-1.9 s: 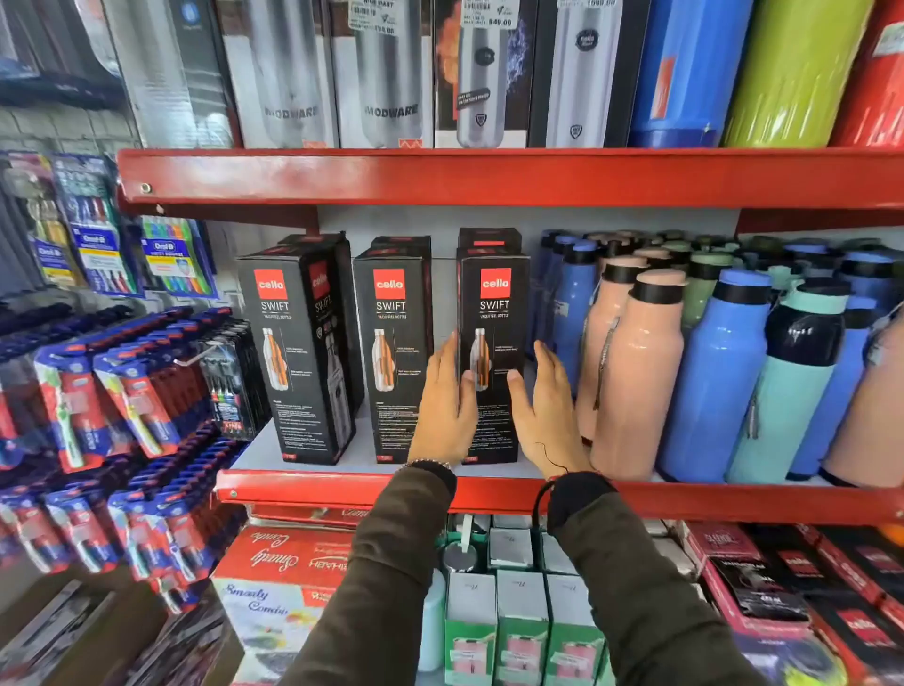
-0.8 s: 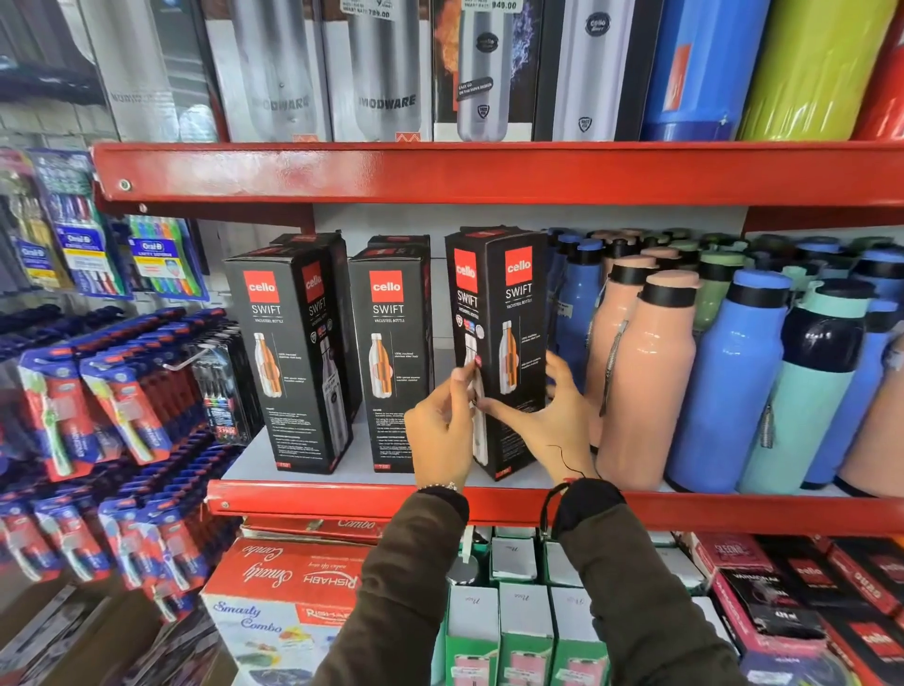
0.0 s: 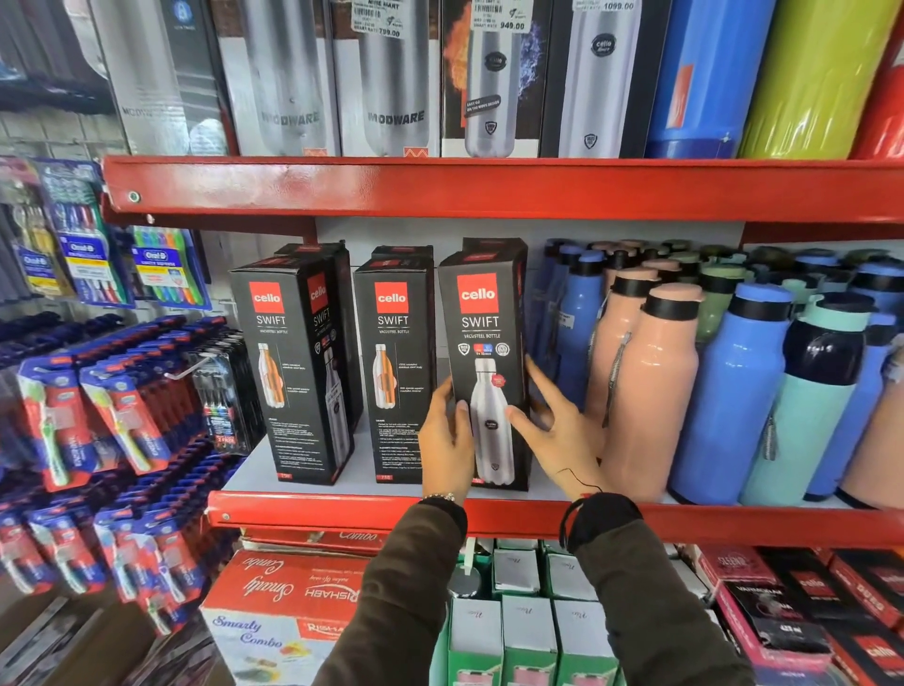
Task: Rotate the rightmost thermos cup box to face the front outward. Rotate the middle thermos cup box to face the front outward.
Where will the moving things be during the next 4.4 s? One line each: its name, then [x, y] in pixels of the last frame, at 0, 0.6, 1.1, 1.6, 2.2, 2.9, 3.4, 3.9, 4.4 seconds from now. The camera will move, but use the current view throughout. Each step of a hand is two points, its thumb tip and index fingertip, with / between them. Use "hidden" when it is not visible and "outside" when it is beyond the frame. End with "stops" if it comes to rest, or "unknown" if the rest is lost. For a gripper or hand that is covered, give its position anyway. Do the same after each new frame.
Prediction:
black Cello Swift bottle box: [398, 372] [398, 372] [398, 372] [398, 372] [398, 364] [408, 361] [388, 354] [397, 365] [394, 366]
left hand: [461, 403]/[450, 377] [468, 408]/[462, 378] [464, 412]/[461, 388] [424, 404]/[415, 374] [353, 389]/[368, 379] [347, 393]/[355, 369] [360, 396]/[364, 380] [368, 410]/[366, 385] [362, 412]/[359, 385]
right hand: [510, 412]/[527, 360] [518, 413]/[531, 366] [520, 420]/[531, 387] [483, 417]/[493, 395] [414, 411]/[429, 381] [381, 419]/[445, 371] [400, 408]/[427, 357] [417, 417]/[426, 372] [414, 419]/[423, 375]

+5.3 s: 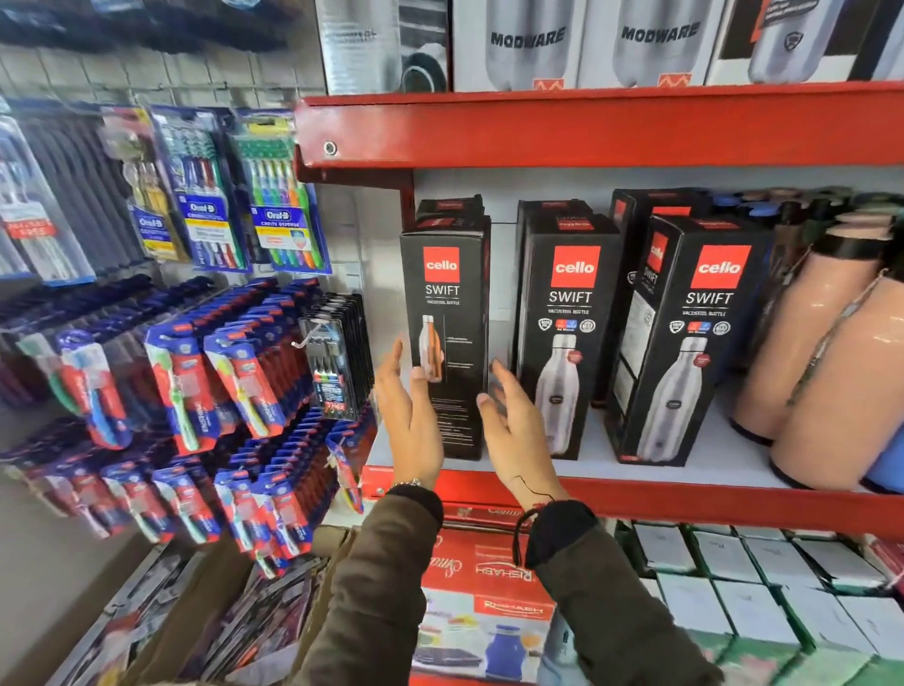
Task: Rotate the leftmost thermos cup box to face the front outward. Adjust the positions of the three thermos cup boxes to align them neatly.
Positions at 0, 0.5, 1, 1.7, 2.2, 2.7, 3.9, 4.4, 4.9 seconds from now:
left hand: [413, 367]/[400, 339] [375, 370]/[418, 364] [400, 362]/[412, 344] [414, 378]/[416, 351] [414, 385]/[418, 372] [417, 393]/[416, 382] [513, 393]/[518, 364] [525, 380]/[513, 365] [529, 395]/[518, 378]
right hand: [480, 396]/[489, 360] [436, 410]/[472, 362] [432, 404]/[475, 349] [475, 392]/[484, 335] [473, 388]/[476, 357] [478, 394]/[481, 369] [591, 395]/[604, 359] [587, 392]/[590, 369] [593, 406]/[596, 382]

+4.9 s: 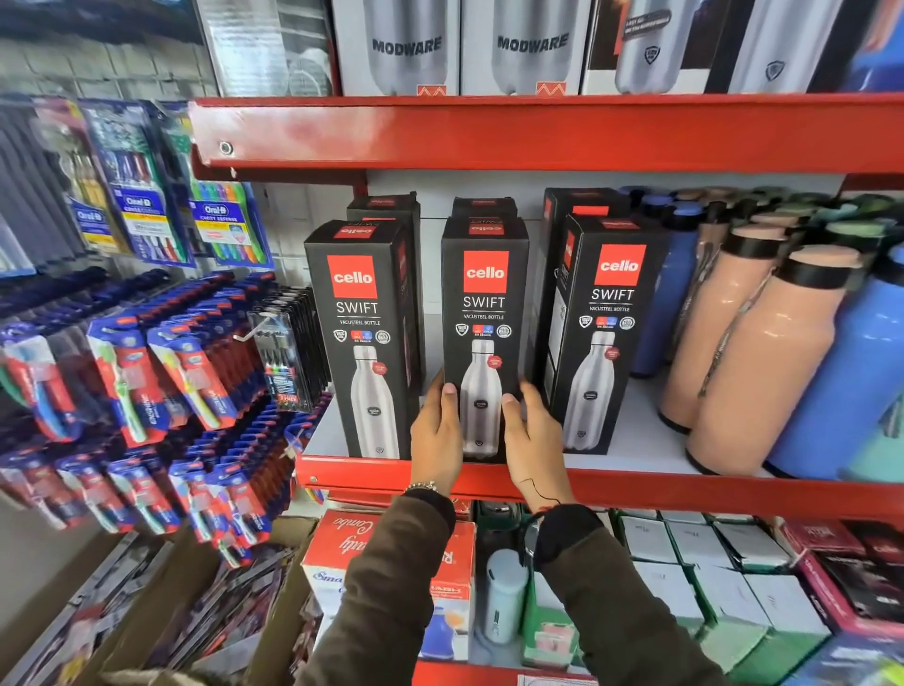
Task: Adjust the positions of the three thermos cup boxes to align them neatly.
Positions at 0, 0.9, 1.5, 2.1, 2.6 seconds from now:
black Cello Swift bottle box: [600, 334] [600, 334] [594, 336] [594, 348] [599, 354]
left hand: [448, 386]/[444, 370] [456, 417]/[443, 379] [561, 392]/[536, 365] [555, 403]/[545, 381] [556, 413]/[542, 392]
right hand: [509, 396]/[517, 374] [542, 404]/[550, 376] [613, 391]/[615, 368] [620, 405]/[619, 380] [630, 416]/[626, 391]

